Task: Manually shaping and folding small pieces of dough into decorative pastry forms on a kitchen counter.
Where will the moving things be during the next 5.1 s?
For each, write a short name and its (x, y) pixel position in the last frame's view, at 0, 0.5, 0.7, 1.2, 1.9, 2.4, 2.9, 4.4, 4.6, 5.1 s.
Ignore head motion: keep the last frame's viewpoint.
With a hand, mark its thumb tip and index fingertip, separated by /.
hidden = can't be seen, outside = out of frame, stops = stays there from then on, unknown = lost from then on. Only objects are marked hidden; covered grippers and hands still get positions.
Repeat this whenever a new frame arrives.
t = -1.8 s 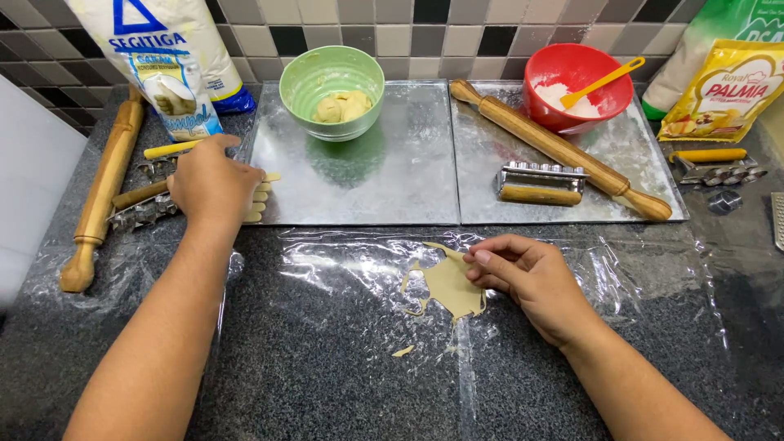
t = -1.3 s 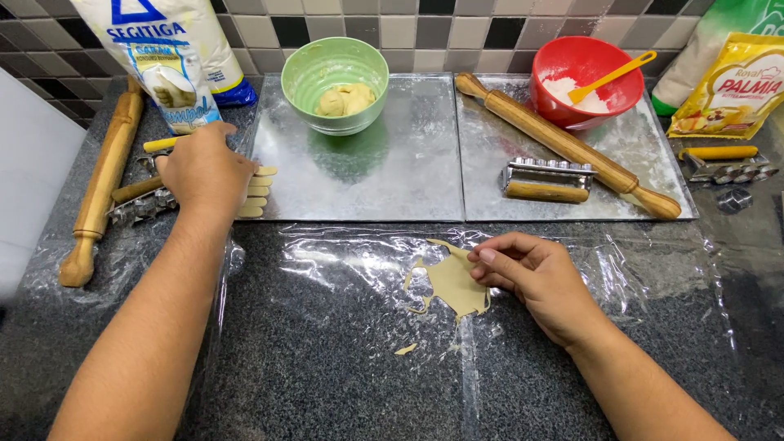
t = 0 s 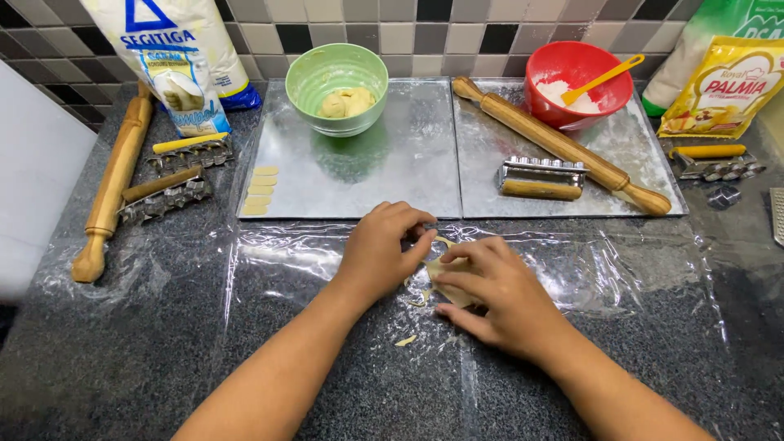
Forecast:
flat dough sheet: (451, 282) (455, 275) (456, 277) (464, 280) (450, 255) (423, 234) (423, 234) (461, 286) (455, 280) (449, 283)
left hand: (431, 235)/(433, 223) (433, 231)/(442, 219) (440, 248)/(451, 230) (461, 262)/(459, 251) (446, 243)/(443, 228) (422, 215)/(421, 207) (424, 213)/(419, 209) (469, 285)/(473, 248) (460, 286)/(472, 236) (469, 286)/(473, 243)
right hand: (438, 307)/(439, 283) (469, 260)/(473, 231) (462, 263)/(460, 236) (468, 276)/(465, 244) (477, 268)/(483, 239) (483, 296)/(472, 278) (424, 328)/(413, 314) (470, 297)/(465, 284) (478, 283)/(473, 271) (496, 236)/(491, 239)

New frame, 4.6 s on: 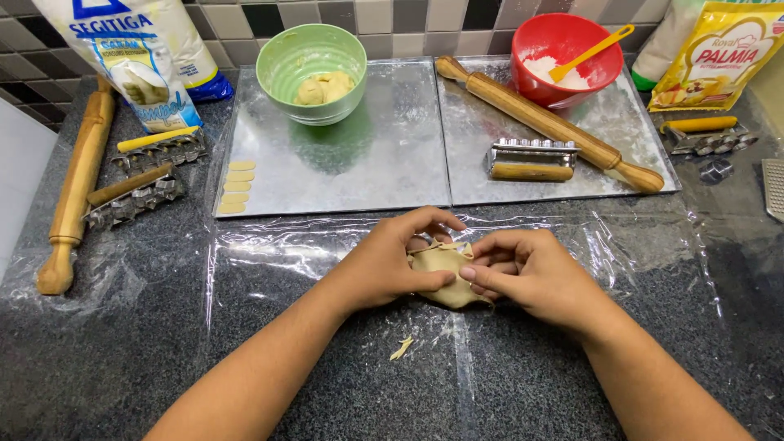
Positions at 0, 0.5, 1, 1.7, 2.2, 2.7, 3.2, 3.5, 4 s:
flat dough sheet: (446, 272) (440, 275) (429, 270) (429, 268) (428, 269) (415, 236) (411, 231) (440, 250) (443, 260)
left hand: (451, 279)/(461, 226) (460, 279)/(462, 233) (447, 260)/(453, 221) (456, 294)/(464, 239) (452, 285)/(468, 238) (430, 218)/(424, 176) (426, 210)/(422, 171) (447, 235)/(446, 175) (456, 275)/(462, 217)
right hand: (470, 274)/(464, 262) (487, 225)/(481, 228) (471, 282)/(489, 279) (464, 271)/(461, 264) (481, 247)/(477, 244) (446, 293)/(448, 275) (423, 334)/(408, 315) (461, 265)/(469, 206) (466, 253)/(458, 243)

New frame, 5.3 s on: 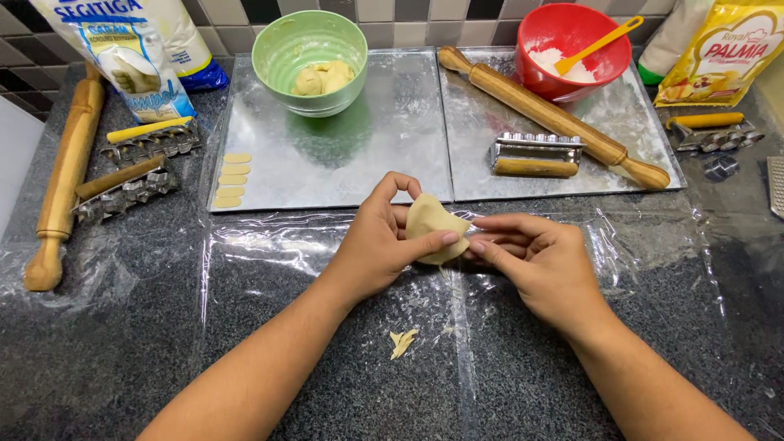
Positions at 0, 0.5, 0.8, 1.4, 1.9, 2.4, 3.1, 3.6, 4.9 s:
flat dough sheet: (435, 228) (438, 217) (439, 215) (427, 205) (428, 208) (431, 211) (442, 270) (456, 259) (458, 271)
bunch of thin dough scraps: (402, 342) (402, 342) (402, 342) (402, 342) (397, 341) (392, 339) (382, 372) stops
left hand: (451, 237)/(425, 201) (447, 229)/(422, 173) (448, 230)/(424, 168) (437, 220)/(413, 160) (440, 224)/(413, 162) (442, 225)/(419, 163) (454, 283)/(475, 217) (451, 270)/(479, 208) (450, 263)/(452, 243)
right hand: (475, 248)/(475, 220) (464, 256)/(458, 231) (456, 264)/(450, 260) (424, 321)/(418, 304) (401, 349)/(398, 337) (394, 343)/(383, 327) (456, 282)/(464, 213) (460, 265)/(460, 237) (474, 263)/(479, 252)

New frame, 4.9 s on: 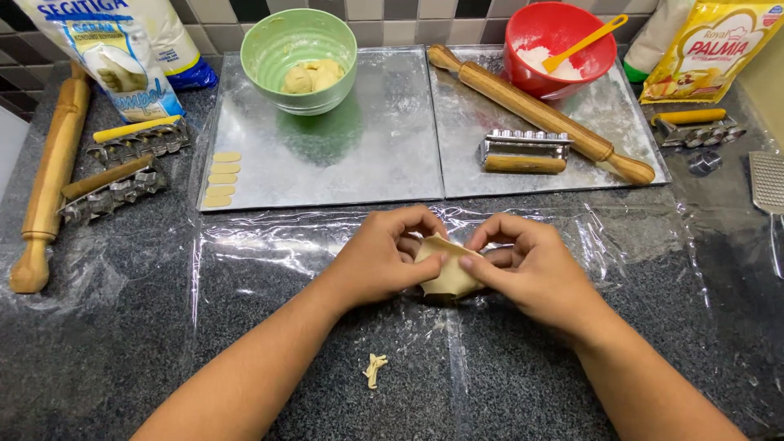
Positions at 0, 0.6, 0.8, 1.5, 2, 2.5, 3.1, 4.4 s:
flat dough sheet: (448, 268) (447, 260) (447, 274) (468, 249) stops
metal pastry cutter with wooden handle: (524, 153) (524, 153) (524, 153) (524, 153) (524, 153) (524, 153) (526, 148) (521, 234)
left hand: (441, 260)/(443, 241) (445, 249)/(442, 235) (460, 275)/(459, 258) (447, 250)/(463, 232) (460, 294)/(463, 266) (482, 323)/(485, 265) (474, 280)/(485, 251) (481, 255)/(500, 215)
right hand: (464, 260)/(470, 250) (469, 268)/(478, 271) (457, 290)/(452, 224) (490, 253)/(487, 248) (511, 227)/(510, 217) (544, 167)/(549, 149) (527, 166)/(529, 151) (519, 240)/(504, 225)

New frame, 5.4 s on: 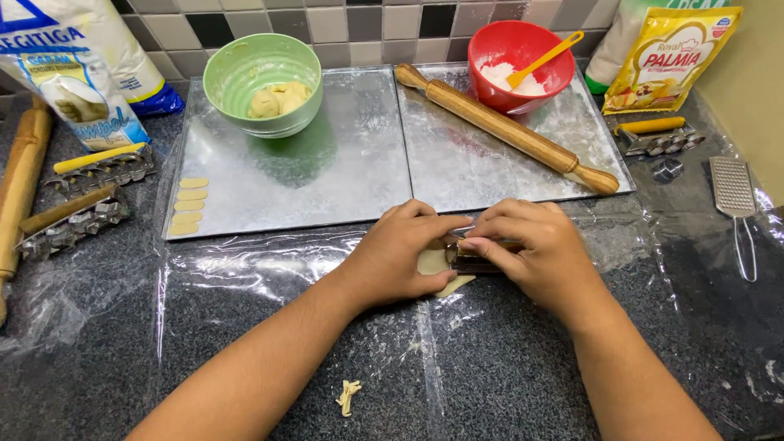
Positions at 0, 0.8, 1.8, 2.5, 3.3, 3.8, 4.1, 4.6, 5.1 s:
metal pastry cutter with wooden handle: (488, 255) (476, 253) (492, 260) (491, 263) (561, 232) stops
left hand: (450, 277)/(469, 223) (454, 276)/(474, 212) (453, 277)/(470, 218) (437, 255)/(457, 211) (437, 240)/(457, 210) (435, 239)/(458, 194) (435, 236)/(456, 192) (446, 255)/(452, 185) (448, 246)/(452, 188)
right hand: (465, 242)/(467, 241) (461, 244)/(473, 249) (469, 250)/(475, 250) (470, 270)/(478, 249) (468, 246)/(459, 225) (466, 249)/(459, 217) (468, 249)/(458, 215) (462, 246)/(454, 240) (462, 252)/(453, 220)

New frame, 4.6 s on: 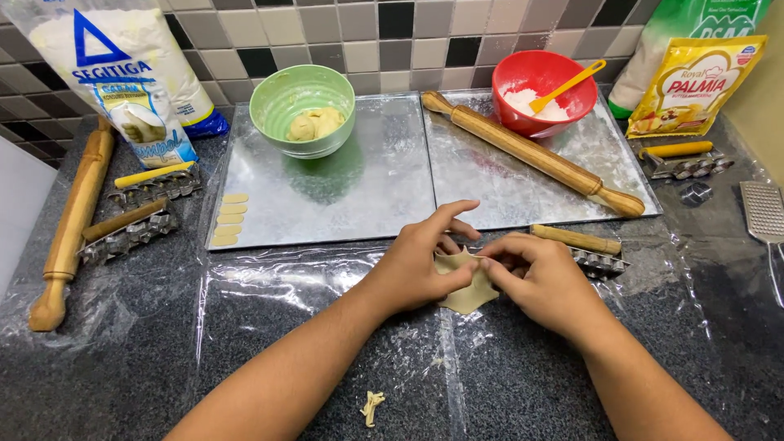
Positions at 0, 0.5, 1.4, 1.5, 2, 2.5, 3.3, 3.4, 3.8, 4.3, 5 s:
flat dough sheet: (466, 282) (466, 284) (459, 274) (461, 282) (458, 278) (460, 277) (453, 270) (453, 269) (452, 267) (468, 268) (453, 277)
small oval dough piece: hidden (484, 282) (484, 282) (484, 282) (489, 282) (489, 277) (484, 274) (483, 271) (494, 261) (524, 229) (482, 239)
left hand: (470, 272)/(477, 205) (471, 263)/(476, 208) (482, 299)/(489, 241) (473, 289)/(491, 241) (462, 281)/(480, 239) (463, 285)/(480, 234) (473, 280)/(488, 225) (471, 279)/(487, 224) (472, 276)/(488, 224) (480, 310)/(484, 301) (482, 245)/(480, 234)
right hand: (485, 264)/(477, 258) (485, 270)/(476, 238) (496, 255)/(495, 222) (492, 264)/(488, 224) (499, 296)/(481, 240) (491, 283)/(471, 240) (485, 278)/(477, 257) (482, 281)/(477, 258) (494, 256)/(490, 245) (532, 223)/(530, 212) (488, 238)/(488, 234)

